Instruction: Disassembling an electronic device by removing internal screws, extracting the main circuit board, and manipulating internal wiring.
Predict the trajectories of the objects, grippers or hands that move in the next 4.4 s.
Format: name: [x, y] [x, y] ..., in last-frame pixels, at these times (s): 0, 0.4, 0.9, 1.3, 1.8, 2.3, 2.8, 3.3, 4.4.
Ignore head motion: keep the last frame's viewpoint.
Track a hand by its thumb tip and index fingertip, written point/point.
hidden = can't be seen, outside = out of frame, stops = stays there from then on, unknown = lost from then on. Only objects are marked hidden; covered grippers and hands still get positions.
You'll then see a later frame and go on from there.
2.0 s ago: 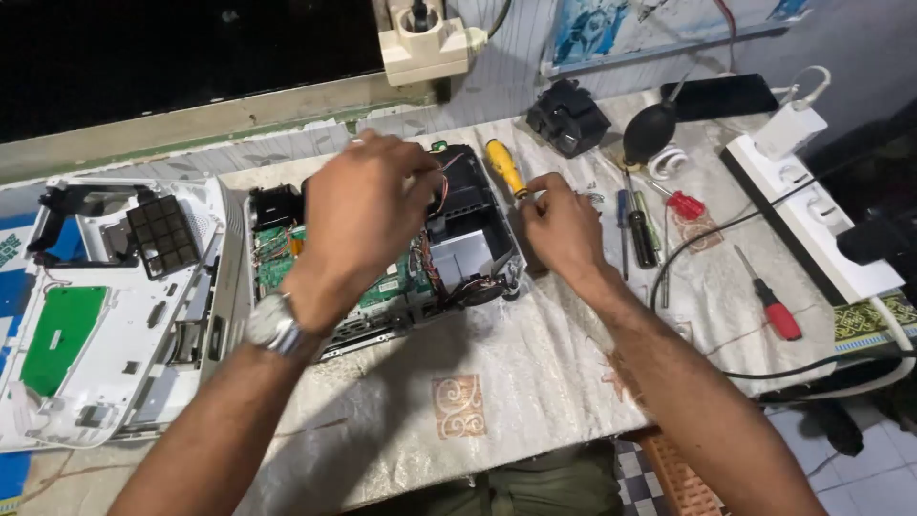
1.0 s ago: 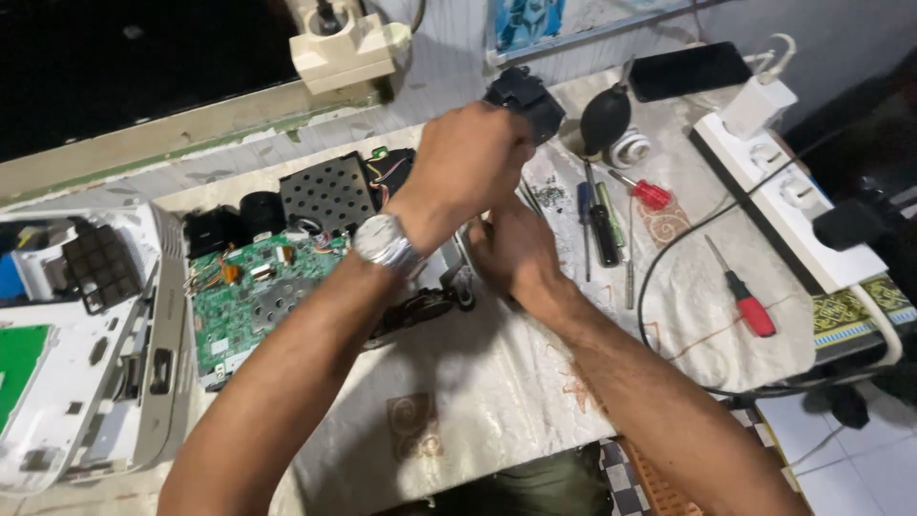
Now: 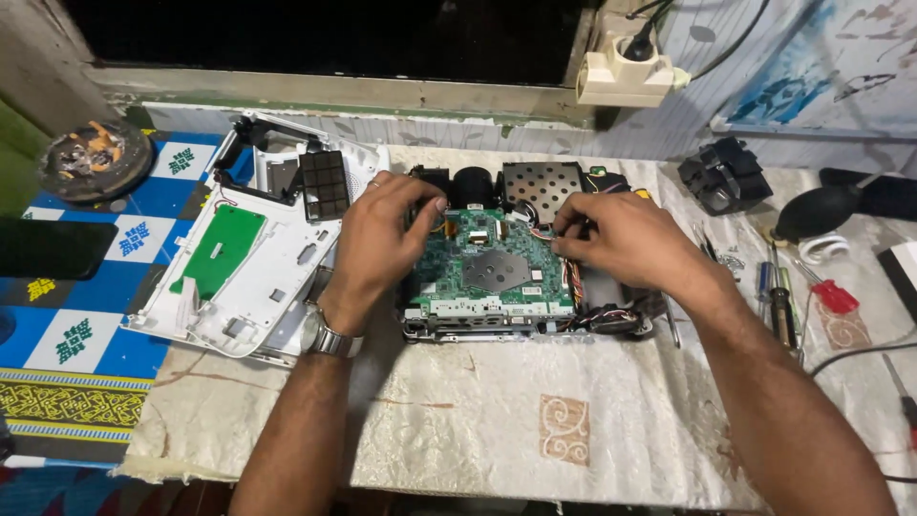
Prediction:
left hand: [439, 205]/[440, 203] [441, 226]/[447, 221] [423, 217]/[446, 203] [418, 199]/[439, 190] [430, 204]/[432, 189] [418, 214]/[400, 224] [425, 246]/[417, 225] [428, 237]/[410, 221] [433, 239]/[419, 201]
right hand: [565, 253]/[564, 239] [575, 236]/[571, 229] [526, 219]/[522, 198] [547, 203]/[535, 193] [550, 223]/[555, 217] [546, 243]/[557, 233] [554, 254]/[566, 236] [548, 255]/[566, 236] [565, 249]/[569, 221]

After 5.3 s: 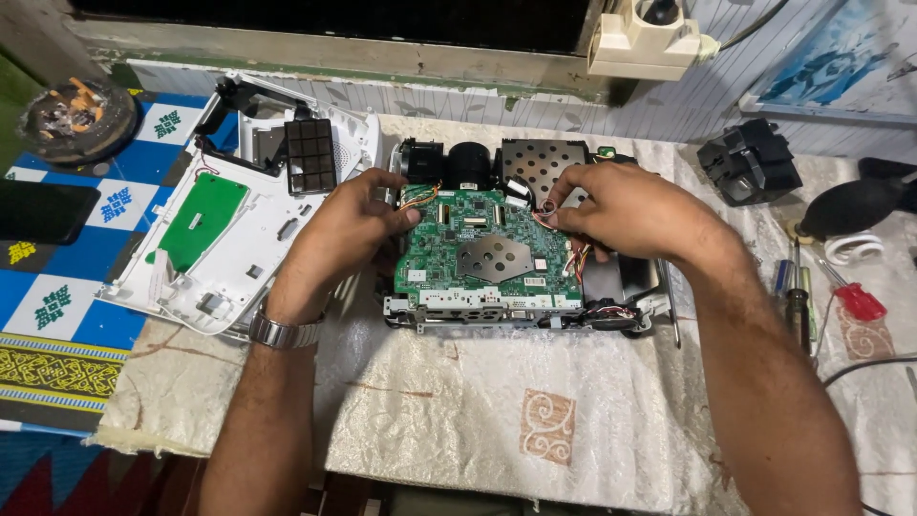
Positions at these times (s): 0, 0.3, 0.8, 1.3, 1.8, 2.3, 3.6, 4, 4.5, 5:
green main circuit board: [487, 254] [486, 254] [486, 253] [490, 254] [487, 257] [487, 258] [484, 268] [479, 296] [461, 313] [463, 318]
bundle of coloured wires: [545, 219] [547, 218] [569, 255] [551, 216] [550, 222] [547, 217] [544, 216] [545, 218] [551, 235] hidden
left hand: [417, 218]/[405, 191] [418, 216]/[406, 191] [423, 214]/[409, 188] [426, 214]/[412, 188] [422, 213]/[414, 185] [421, 204]/[413, 182] [433, 195]/[425, 203] [438, 200]/[440, 213] [435, 209]/[432, 228] [423, 215]/[424, 240]
right hand: [566, 221]/[563, 218] [548, 239]/[554, 199] [550, 226]/[531, 205] [574, 225]/[531, 204] [564, 209]/[529, 191] [546, 245]/[551, 199] [556, 226]/[550, 220] [561, 228]/[556, 213] [548, 235]/[543, 227] [507, 283]/[511, 254]

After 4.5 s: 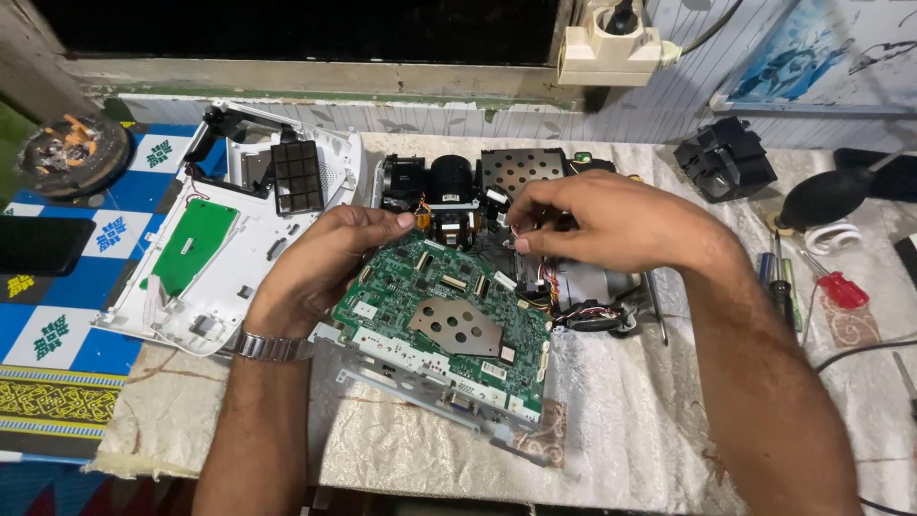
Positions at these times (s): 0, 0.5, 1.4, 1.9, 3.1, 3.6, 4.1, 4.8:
green main circuit board: [446, 321] [447, 325] [445, 305] [489, 261] [488, 246] [483, 253] [318, 139] [222, 155]
left hand: [414, 221]/[413, 240] [402, 228]/[406, 252] [397, 210]/[382, 198] [415, 224]/[427, 208] [429, 211]/[435, 198] [428, 214]/[425, 220] [198, 143]/[230, 143] [153, 175]/[139, 222]
right hand: [522, 240]/[519, 233] [485, 289]/[491, 261] [486, 241]/[480, 259] [503, 182]/[501, 209] [487, 222]/[491, 209] [495, 183]/[493, 206] [585, 84]/[542, 110] [549, 125]/[528, 133]

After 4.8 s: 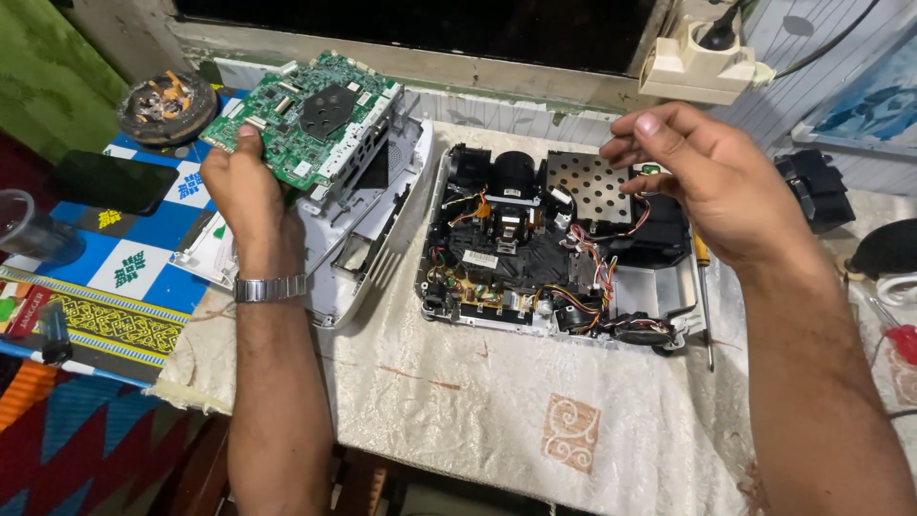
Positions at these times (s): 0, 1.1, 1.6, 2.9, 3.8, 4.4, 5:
green main circuit board: [308, 122] [331, 135] [335, 146] stops
yellow-handled screwdriver: [701, 251] [701, 251] [701, 251] [704, 238] [717, 152] [526, 182] [528, 181]
left hand: [246, 132]/[229, 172] [298, 147]/[273, 157] [307, 154]/[244, 159] [482, 183]/[484, 172] [500, 209]/[486, 220] [521, 267]/[527, 251] [520, 265]/[525, 254]
right hand: [640, 126]/[613, 133] [597, 176]/[595, 182] [599, 182]/[599, 184] [699, 218]/[709, 203] [759, 128]/[740, 111] [535, 214]/[576, 146] [527, 214]/[570, 144]

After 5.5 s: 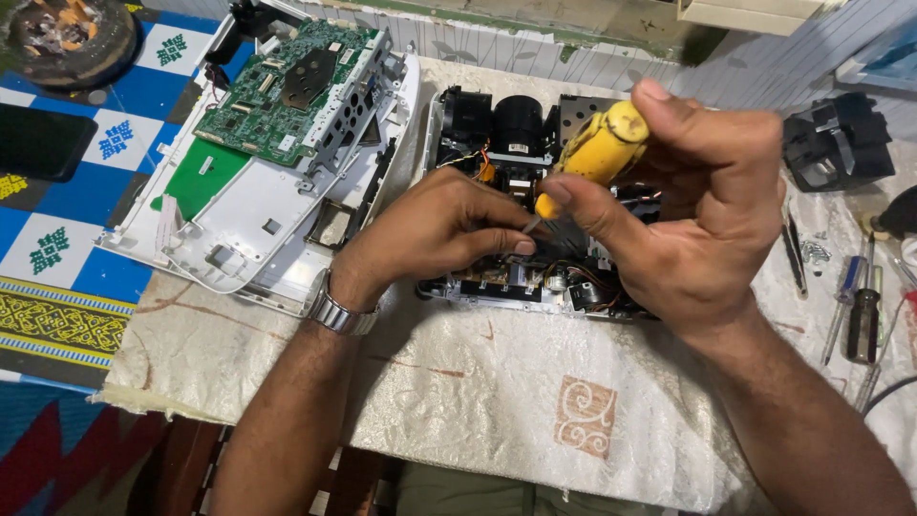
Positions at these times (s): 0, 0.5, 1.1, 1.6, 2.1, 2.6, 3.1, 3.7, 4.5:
yellow-handled screwdriver: [590, 158] [568, 166] [586, 169] [588, 165] [571, 156] [564, 147] [567, 125] [574, 118] [642, 88]
left hand: [531, 250]/[544, 236] [526, 243]/[513, 242] [539, 255]/[514, 240] [530, 243]/[549, 231] [537, 248]/[525, 221] [527, 244]/[531, 234] [534, 251]/[523, 225] [529, 249]/[514, 237] [534, 250]/[530, 233]
right hand: [561, 187]/[656, 114] [550, 226]/[594, 123] [594, 177]/[591, 102] [587, 183]/[581, 96] [540, 202]/[589, 91] [513, 214]/[528, 113] [540, 198]/[524, 126] [542, 192]/[532, 120] [584, 169]/[583, 89]

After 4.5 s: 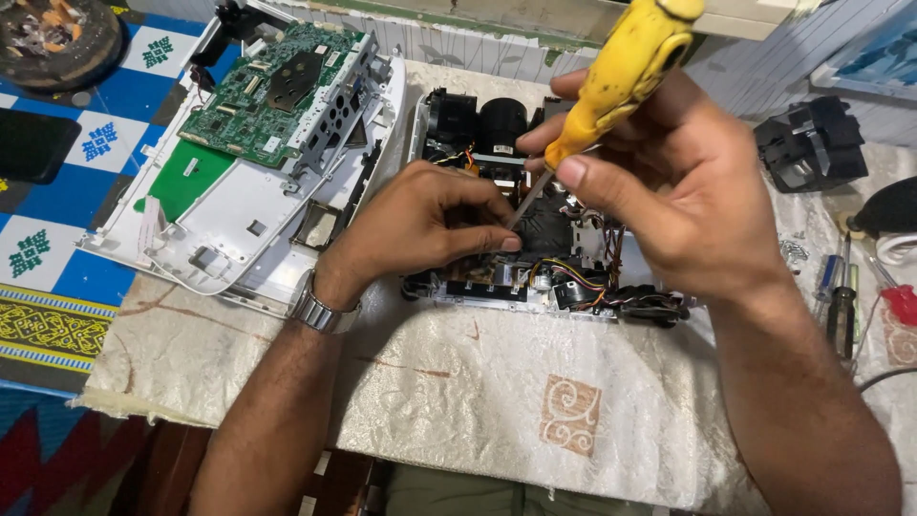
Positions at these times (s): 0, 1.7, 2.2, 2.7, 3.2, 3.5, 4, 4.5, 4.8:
yellow-handled screwdriver: [613, 86] hidden hidden hidden [863, 32] [781, 44] [734, 63] [665, 94] [665, 92]
left hand: [519, 248]/[514, 232] [782, 249]/[798, 256] [785, 239]/[798, 248] [583, 166]/[579, 152] [546, 180]/[558, 167] [509, 173]/[524, 158] [516, 177]/[528, 160] [521, 178]/[533, 158] [526, 181]/[539, 160]

